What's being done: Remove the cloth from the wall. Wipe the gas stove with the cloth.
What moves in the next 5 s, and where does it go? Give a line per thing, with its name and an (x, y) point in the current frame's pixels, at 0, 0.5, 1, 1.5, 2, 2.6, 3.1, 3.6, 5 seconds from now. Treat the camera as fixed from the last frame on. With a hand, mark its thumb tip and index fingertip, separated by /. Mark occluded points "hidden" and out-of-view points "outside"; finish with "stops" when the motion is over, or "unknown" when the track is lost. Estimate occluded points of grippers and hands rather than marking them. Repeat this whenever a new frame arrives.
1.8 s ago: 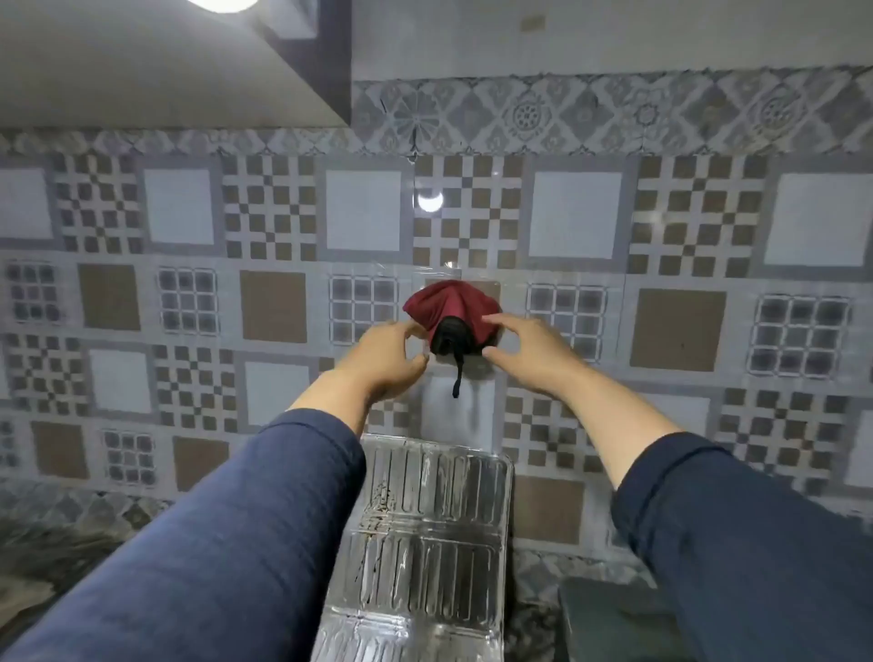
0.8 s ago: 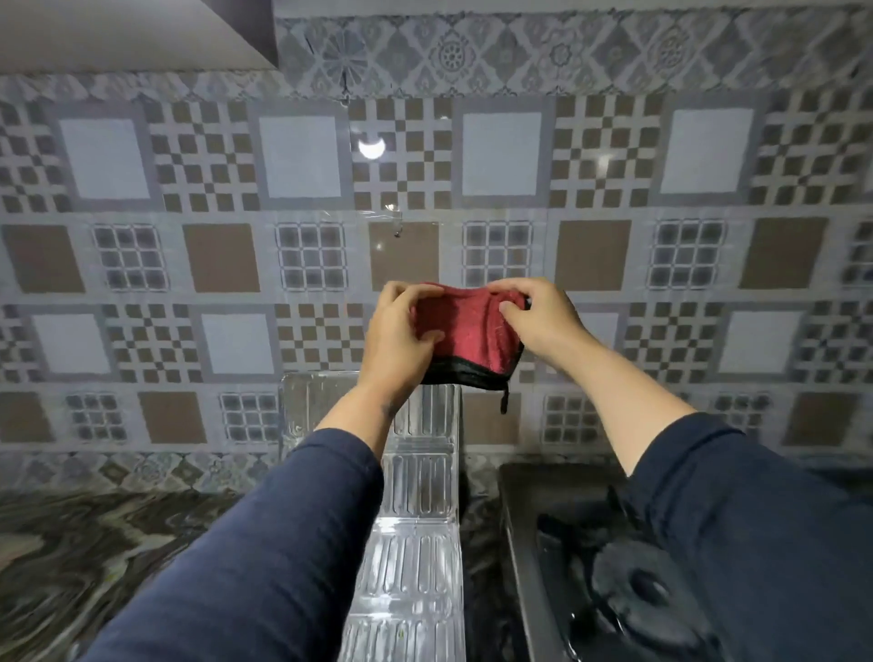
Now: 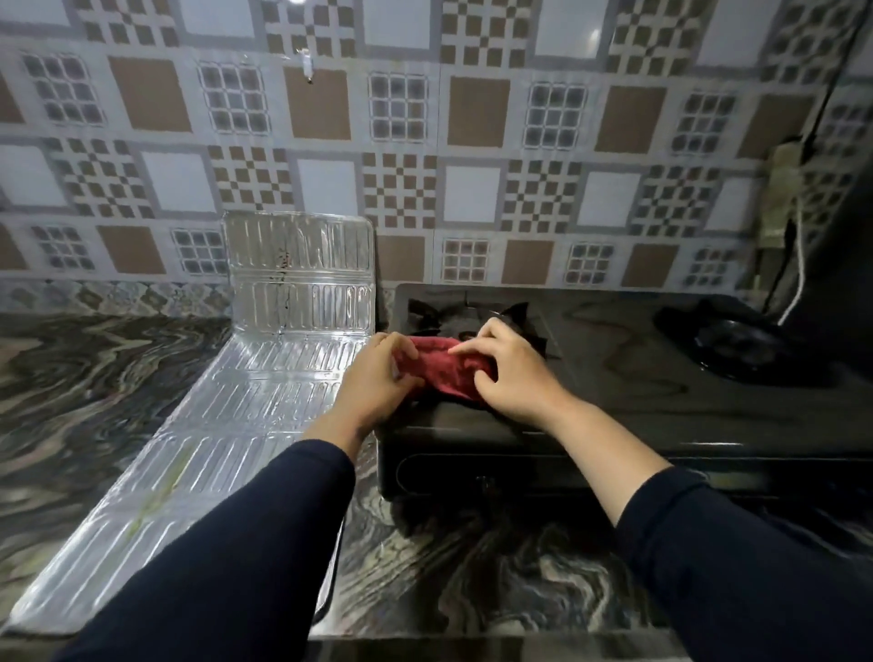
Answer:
red cloth with black trim: (445, 366) (427, 390) (480, 398) (493, 406) (547, 403) (579, 378) (556, 334) (532, 305) (416, 280)
left hand: (420, 384)/(416, 360) (378, 407)/(389, 384) (428, 378)/(437, 367) (441, 369)/(459, 369) (486, 358)/(503, 362) (499, 334)/(511, 342) (483, 305)/(494, 310) (453, 302)/(451, 290) (431, 289)/(403, 268)
right hand: (477, 370)/(448, 349) (403, 420)/(386, 396) (465, 412)/(451, 383) (472, 418)/(466, 395) (528, 411)/(521, 386) (562, 367)/(558, 345) (542, 325)/(533, 310) (523, 303)/(510, 287) (399, 296)/(388, 284)

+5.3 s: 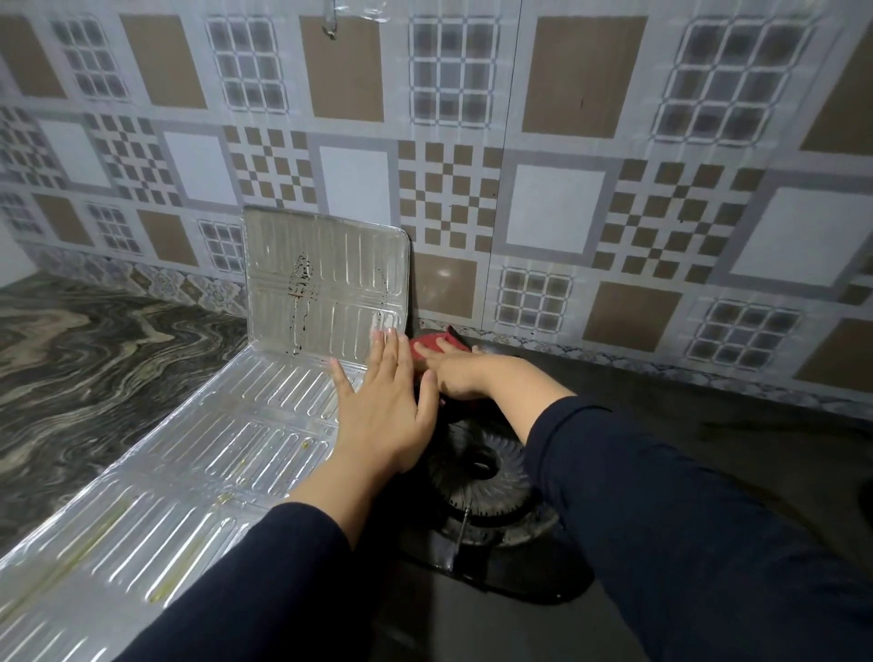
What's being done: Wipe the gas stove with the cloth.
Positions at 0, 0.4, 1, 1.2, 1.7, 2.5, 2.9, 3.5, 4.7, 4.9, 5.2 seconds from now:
red cloth with black trim: (441, 349) (451, 337) (618, 378) (679, 410) (765, 632) outside outside outside (750, 434) (789, 429) (774, 434)
left hand: (427, 369)/(401, 327) (440, 381)/(413, 345) (474, 387)/(461, 347) (534, 415)/(526, 367) (682, 590)/(683, 516) outside outside (851, 650)/(863, 601) (684, 440)/(690, 419) (683, 426)/(692, 410) (688, 398)/(697, 378)
right hand: (428, 382)/(403, 354) (428, 354)/(436, 324) (575, 379)/(579, 357) (638, 404)/(648, 379) (713, 626)/(724, 560) outside outside outside (702, 432)/(702, 402) (726, 411)/(754, 396) (749, 429)/(762, 390)

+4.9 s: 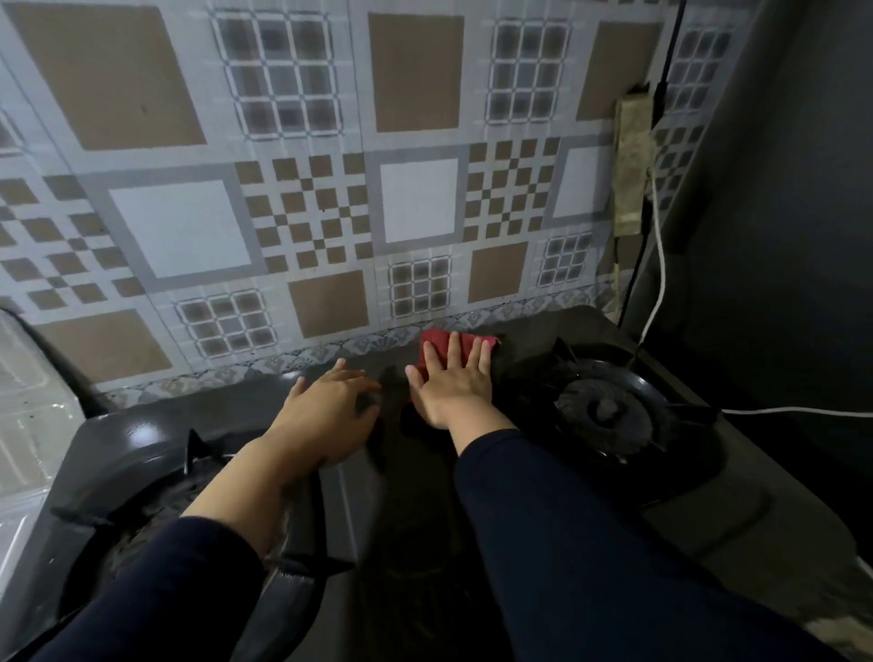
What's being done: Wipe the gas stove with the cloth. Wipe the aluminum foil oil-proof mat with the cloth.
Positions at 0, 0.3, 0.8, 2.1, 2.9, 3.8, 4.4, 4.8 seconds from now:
red cloth with black trim: (456, 358) (450, 364) (488, 341) (480, 343) (419, 611) outside outside outside
left hand: (376, 401)/(385, 379) (375, 372)/(383, 349) (384, 371)/(394, 348) (397, 399)/(404, 371) (306, 657)/(312, 579) outside outside outside
right hand: (411, 366)/(432, 339) (432, 371)/(437, 331) (441, 349)/(478, 323) (431, 351)/(457, 331) outside/(380, 570) outside outside outside

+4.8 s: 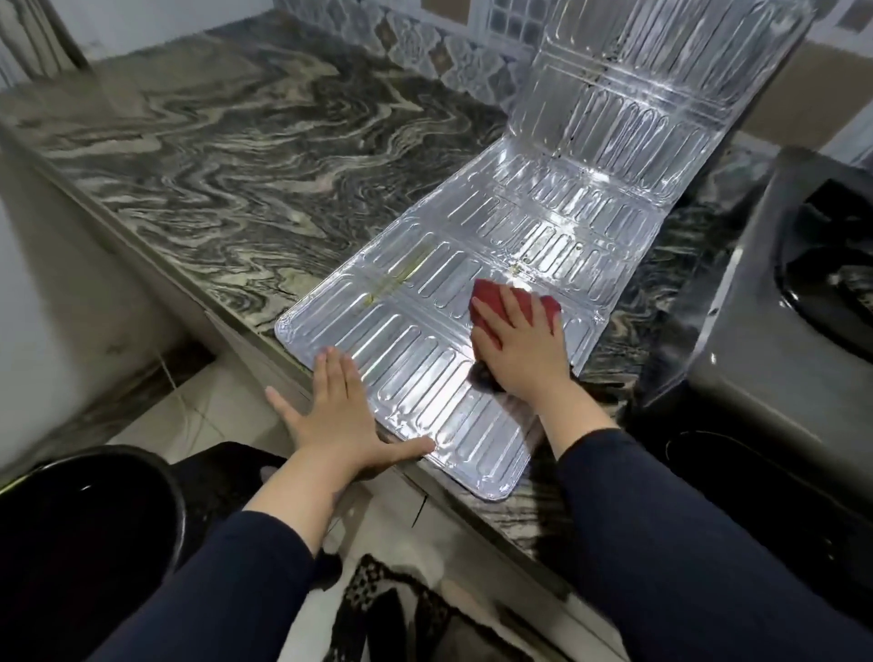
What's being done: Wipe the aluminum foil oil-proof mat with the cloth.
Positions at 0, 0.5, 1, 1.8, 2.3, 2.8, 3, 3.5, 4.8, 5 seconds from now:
red cloth with black trim: (510, 321) (472, 338) (436, 357) (447, 242) (379, 301) (447, 220) (454, 205) (467, 285) (501, 260) (466, 279)
folding aluminum foil mat: (532, 246) (532, 246) (532, 246) (532, 246) (475, 298) (466, 287) (459, 279) (455, 282) (380, 316) (369, 333)
left hand: (440, 443)/(345, 350) (440, 444)/(347, 349) (382, 395)/(295, 298) (367, 391)/(292, 298) (378, 385)/(317, 278) (374, 381)/(323, 275) (362, 369)/(317, 268) (345, 362)/(305, 258) (416, 282)/(374, 237) (409, 262)/(380, 227)
right hand: (478, 326)/(478, 297) (442, 348)/(433, 312) (415, 378)/(398, 337) (426, 244)/(428, 221) (346, 305)/(348, 272) (428, 218)/(431, 197) (429, 200)/(438, 184) (441, 291)/(443, 259) (473, 254)/(484, 231) (436, 275)/(448, 247)

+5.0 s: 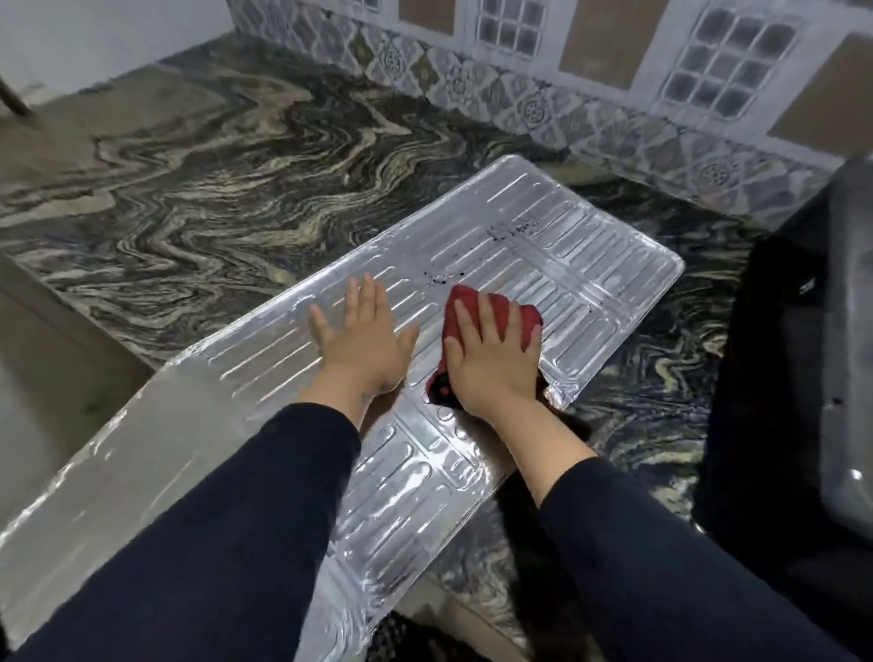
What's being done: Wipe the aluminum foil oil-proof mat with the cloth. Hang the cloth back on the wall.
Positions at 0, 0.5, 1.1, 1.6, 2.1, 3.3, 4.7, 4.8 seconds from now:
red cloth with black trim: (486, 334) (573, 277) (463, 295) (509, 210) (415, 261) (446, 322) outside outside
folding aluminum foil mat: (375, 396) (356, 427) (369, 420) (374, 427) (379, 414) (356, 400) hidden hidden
left hand: (418, 321)/(379, 279) (419, 321)/(379, 280) (414, 319)/(382, 278) (417, 318)/(379, 280) (420, 314)/(374, 274) (400, 347)/(310, 266) outside outside
right hand: (452, 333)/(460, 296) (545, 274)/(554, 248) (439, 296)/(428, 267) (491, 210)/(488, 191) (392, 262)/(379, 239) (405, 333)/(413, 301) outside outside

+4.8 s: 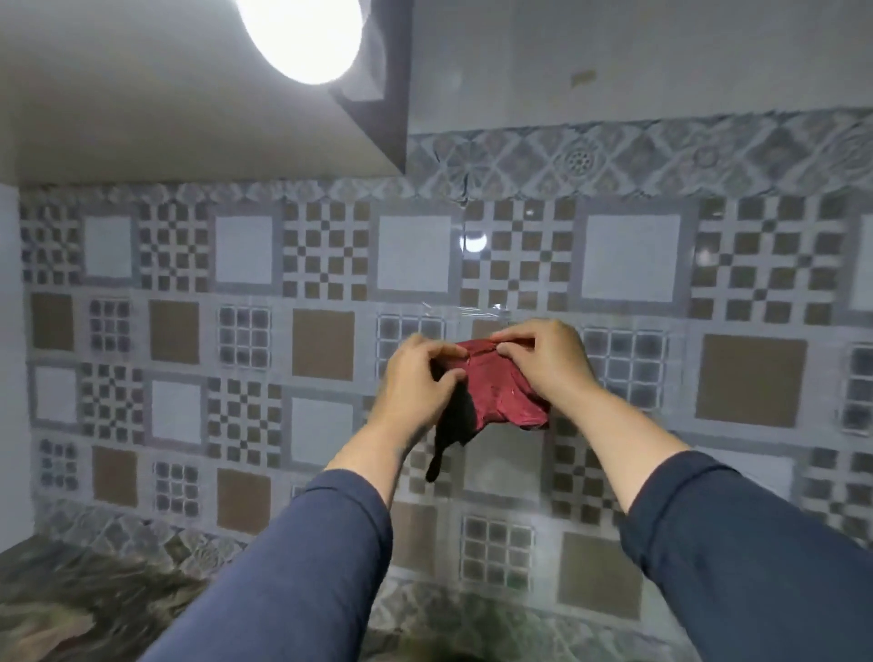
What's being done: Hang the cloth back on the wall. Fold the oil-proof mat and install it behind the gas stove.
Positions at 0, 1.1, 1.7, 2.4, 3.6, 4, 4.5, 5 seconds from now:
red cloth with black trim: (494, 389) (483, 347) stops
folding aluminum foil mat: hidden outside outside outside hidden outside (464, 476) (641, 473)
left hand: (460, 369)/(466, 352) (421, 433)/(439, 423) outside unknown
right hand: (500, 344)/(488, 336) (492, 416)/(479, 398) outside outside outside (168, 579)/(26, 478) (615, 386)/(520, 338) (779, 406)/(736, 354)

